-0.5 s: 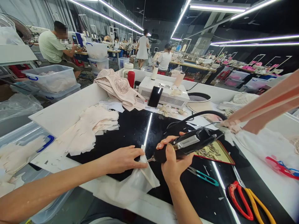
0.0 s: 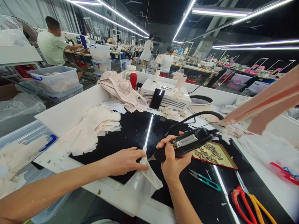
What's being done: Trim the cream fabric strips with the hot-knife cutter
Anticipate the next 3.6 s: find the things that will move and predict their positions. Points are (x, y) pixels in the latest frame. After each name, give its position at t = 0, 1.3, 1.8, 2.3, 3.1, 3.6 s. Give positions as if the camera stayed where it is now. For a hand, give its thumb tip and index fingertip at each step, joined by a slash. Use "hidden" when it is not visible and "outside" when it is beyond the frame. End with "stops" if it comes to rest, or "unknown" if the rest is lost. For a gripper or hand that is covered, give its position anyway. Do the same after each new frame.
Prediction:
black hot-knife cutter: (184, 144) (213, 145) (226, 149) (226, 149) (226, 149) hidden
cream fabric strip: (138, 187) (146, 183) (138, 149) (134, 153) (147, 122) (149, 124)
left hand: (134, 162)/(148, 168) (154, 176)/(153, 170) (149, 163)/(146, 161) (140, 143)/(138, 144) (132, 121)/(135, 122) (139, 126)/(141, 119)
right hand: (165, 141)/(179, 135) (186, 145)/(200, 141) unknown

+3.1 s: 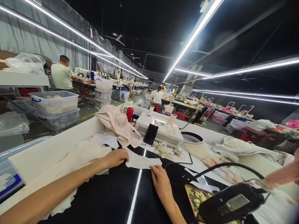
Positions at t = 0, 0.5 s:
left hand: (125, 159)/(128, 161) (133, 166)/(135, 155)

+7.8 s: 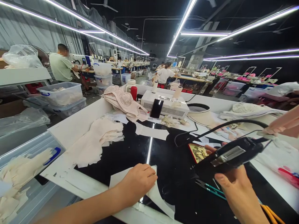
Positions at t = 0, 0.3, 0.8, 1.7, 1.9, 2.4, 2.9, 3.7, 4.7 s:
black hot-knife cutter: (220, 153) (221, 146) (177, 134) (173, 131) (171, 131) (170, 133) (167, 133) (161, 133) (169, 136)
cream fabric strip: (143, 185) (142, 185) (140, 185) (140, 186) (140, 187) (139, 188) (139, 188) (139, 189) (133, 178)
left hand: (151, 179)/(154, 182) (153, 179)/(156, 180) (156, 178)/(157, 177) (155, 180)/(156, 179) (155, 179)/(156, 179) (156, 181)/(156, 178) (152, 178)/(156, 176) (154, 180)/(156, 178) (142, 171)/(148, 169)

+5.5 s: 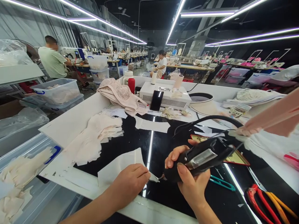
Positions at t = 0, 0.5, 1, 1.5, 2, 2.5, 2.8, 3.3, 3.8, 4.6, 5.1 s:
black hot-knife cutter: (200, 160) (198, 159) (200, 158) (200, 159) (203, 154) (196, 153) (197, 158) (204, 159) (201, 154) (196, 150) (195, 152)
left hand: (146, 176)/(152, 178) (151, 182)/(155, 179) (152, 181)/(156, 178) (150, 180)/(155, 176) (150, 180)/(155, 176) (151, 179)/(155, 176) (150, 180)/(155, 176) (145, 174)/(150, 173) stops
right hand: (177, 159)/(188, 143) (177, 159)/(189, 143) (179, 157)/(191, 142) (178, 158)/(190, 143) (178, 153)/(193, 140) (175, 151)/(188, 140) (176, 156)/(191, 143) (177, 157)/(191, 144) (177, 152)/(190, 139) (172, 148)/(186, 136) (172, 151)/(186, 138)

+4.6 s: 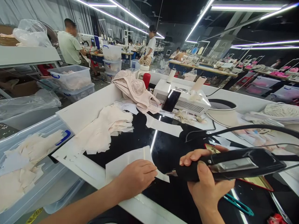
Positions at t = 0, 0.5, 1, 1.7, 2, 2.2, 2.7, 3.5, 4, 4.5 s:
black hot-knife cutter: (229, 166) (228, 168) (224, 169) (229, 168) (232, 158) (227, 159) (216, 149) (197, 146) (211, 147) (207, 148)
cream fabric strip: (131, 161) (131, 160) (131, 160) (138, 159) (147, 163) (149, 175) (145, 180) (143, 181) stops
left hand: (154, 176)/(159, 175) (154, 176)/(159, 175) (154, 175)/(159, 175) (148, 168)/(153, 167) (143, 170)/(150, 172) (151, 176)/(153, 178) (155, 174)/(161, 162) (154, 176)/(166, 160) (155, 175)/(155, 165) (155, 175)/(156, 166)
right hand: (196, 157)/(215, 146) (196, 161)/(214, 149) (193, 161)/(210, 151) (197, 160)/(216, 150) (203, 151)/(222, 143) (202, 152)/(220, 143) (191, 146)/(209, 140) (175, 145)/(191, 139) (187, 144)/(202, 143) (185, 145)/(200, 139)

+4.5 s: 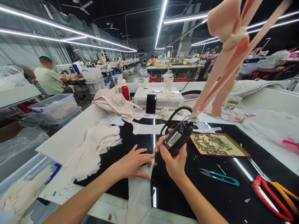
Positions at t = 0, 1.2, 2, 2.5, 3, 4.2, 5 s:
black hot-knife cutter: (175, 140) (175, 149) (185, 155) (193, 156) (177, 139) (167, 139) (171, 141)
cream fabric strip: (139, 192) (138, 198) (135, 186) (136, 186) stops
left hand: (150, 181)/(149, 171) (149, 184)/(153, 169) (135, 169)/(144, 173) (140, 167)/(145, 168) (141, 168)/(147, 168) (142, 169)/(147, 168) (144, 174)/(148, 174)
right hand: (159, 143)/(169, 134) (157, 154)/(167, 144) (164, 156)/(174, 141) (170, 158)/(179, 143) (159, 141)/(170, 130) (152, 140)/(162, 130) (155, 142)/(166, 132)

